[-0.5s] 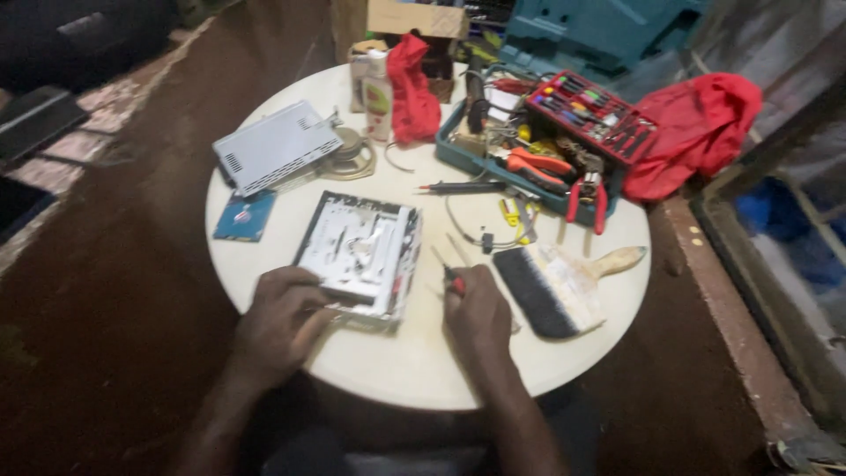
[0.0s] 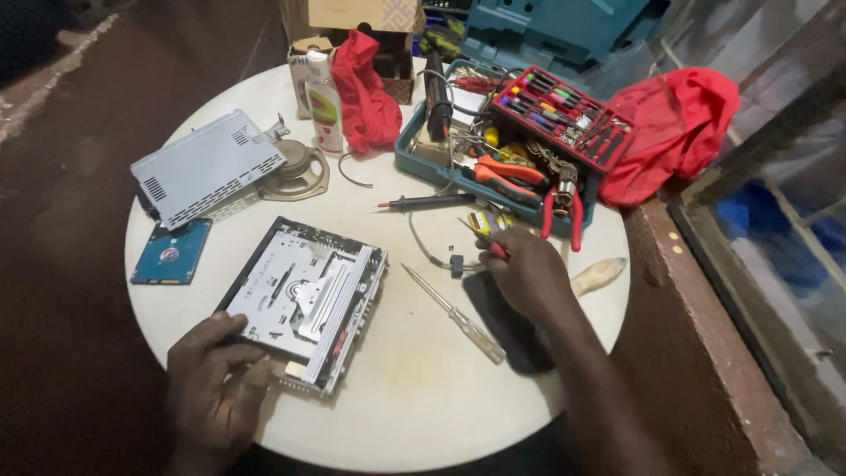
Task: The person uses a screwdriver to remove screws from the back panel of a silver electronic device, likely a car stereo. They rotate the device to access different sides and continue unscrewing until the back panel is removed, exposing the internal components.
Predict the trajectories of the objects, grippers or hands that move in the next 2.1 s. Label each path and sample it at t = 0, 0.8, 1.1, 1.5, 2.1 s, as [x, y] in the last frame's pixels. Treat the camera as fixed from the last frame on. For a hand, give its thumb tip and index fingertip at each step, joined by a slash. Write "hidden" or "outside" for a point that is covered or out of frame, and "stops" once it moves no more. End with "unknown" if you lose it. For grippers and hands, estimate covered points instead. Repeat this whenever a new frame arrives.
silver car stereo: [307, 304] [311, 285] [320, 277] [316, 293] [323, 297]
small red and black screwdriver: [490, 245] [481, 231] [482, 230] [482, 236] [472, 244]
left hand: [264, 365]/[259, 354] [234, 315]/[218, 278] [371, 332]/[322, 279] [297, 369]/[317, 317] [291, 373]/[313, 330]
right hand: [488, 255]/[480, 249] [479, 241]/[480, 241] [484, 244]/[478, 246] [480, 251]/[478, 251] [483, 259]/[481, 268]

